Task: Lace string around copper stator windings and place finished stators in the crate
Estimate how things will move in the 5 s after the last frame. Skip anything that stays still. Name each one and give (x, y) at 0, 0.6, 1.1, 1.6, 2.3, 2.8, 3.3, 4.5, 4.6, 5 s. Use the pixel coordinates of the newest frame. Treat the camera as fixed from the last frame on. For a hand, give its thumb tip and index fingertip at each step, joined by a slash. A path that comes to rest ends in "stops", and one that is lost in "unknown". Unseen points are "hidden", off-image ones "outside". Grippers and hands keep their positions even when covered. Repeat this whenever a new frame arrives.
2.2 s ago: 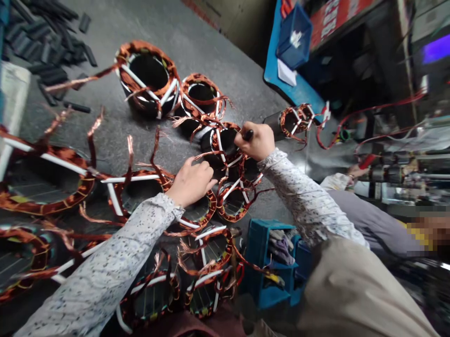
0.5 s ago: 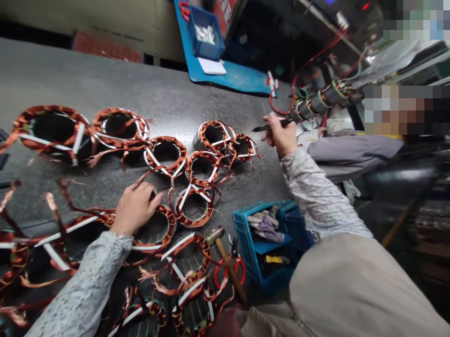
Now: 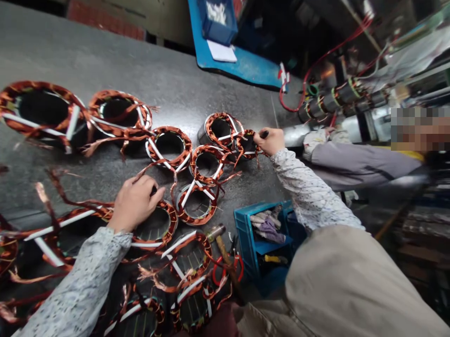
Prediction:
black marker pen: (262, 136) (251, 121) (239, 118) (118, 81) (46, 75) (46, 93) hidden outside outside outside
left hand: (163, 188)/(156, 193) (163, 188)/(157, 194) (166, 189)/(161, 192) (168, 190)/(164, 190) (168, 190)/(166, 189) (168, 191)/(167, 190) (155, 216)/(152, 213) outside outside outside
right hand: (255, 134)/(257, 140) (243, 117)/(244, 125) (229, 116)/(232, 123) (103, 84)/(119, 93) (22, 74)/(55, 87) (37, 97)/(54, 101) unknown

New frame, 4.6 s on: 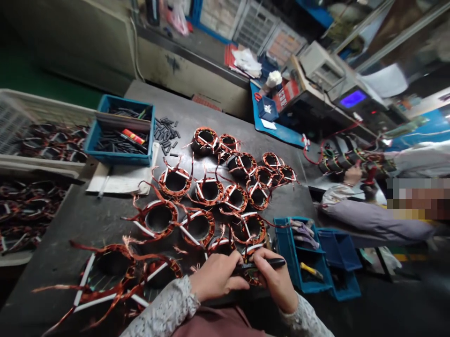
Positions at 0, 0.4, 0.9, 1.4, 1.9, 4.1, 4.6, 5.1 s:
black marker pen: (260, 265) (249, 245) (350, 258) hidden hidden hidden hidden hidden
copper-wound stator: (161, 275) (161, 275) (161, 275) (161, 275) (161, 275) hidden outside outside
left hand: (248, 287)/(240, 267) (241, 257)/(235, 240) (253, 255)/(251, 241) (151, 323)/(148, 298) (94, 306)/(113, 287) unknown
right hand: (253, 253)/(254, 267) (239, 229)/(240, 243) (333, 245)/(331, 251) (301, 255)/(296, 248) (202, 292)/(214, 266) unknown

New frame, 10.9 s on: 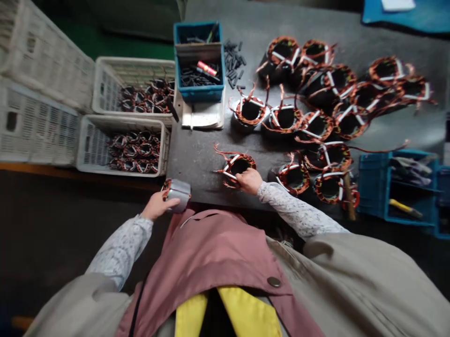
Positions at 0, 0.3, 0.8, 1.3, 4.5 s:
copper-wound stator: (177, 195) (134, 230) (42, 281) outside (43, 124)
copper-wound stator: (240, 170) (214, 187) (86, 238) outside (7, 135)
left hand: (180, 201)/(178, 197) (115, 235)/(123, 230) outside/(35, 282) outside (45, 134)/(51, 129)
right hand: (234, 182)/(238, 183) (210, 185)/(212, 181) (83, 228)/(88, 223) outside (21, 124)/(36, 120)

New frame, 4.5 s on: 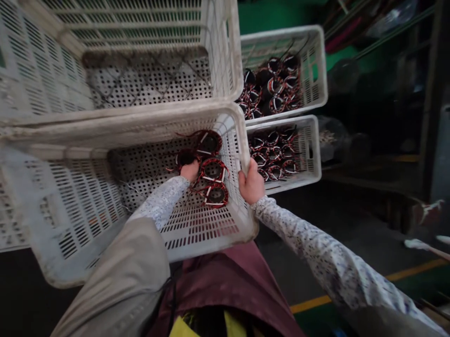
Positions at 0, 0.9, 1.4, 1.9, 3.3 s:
right hand: (244, 173)/(249, 160) (445, 304)/(433, 290) outside outside outside

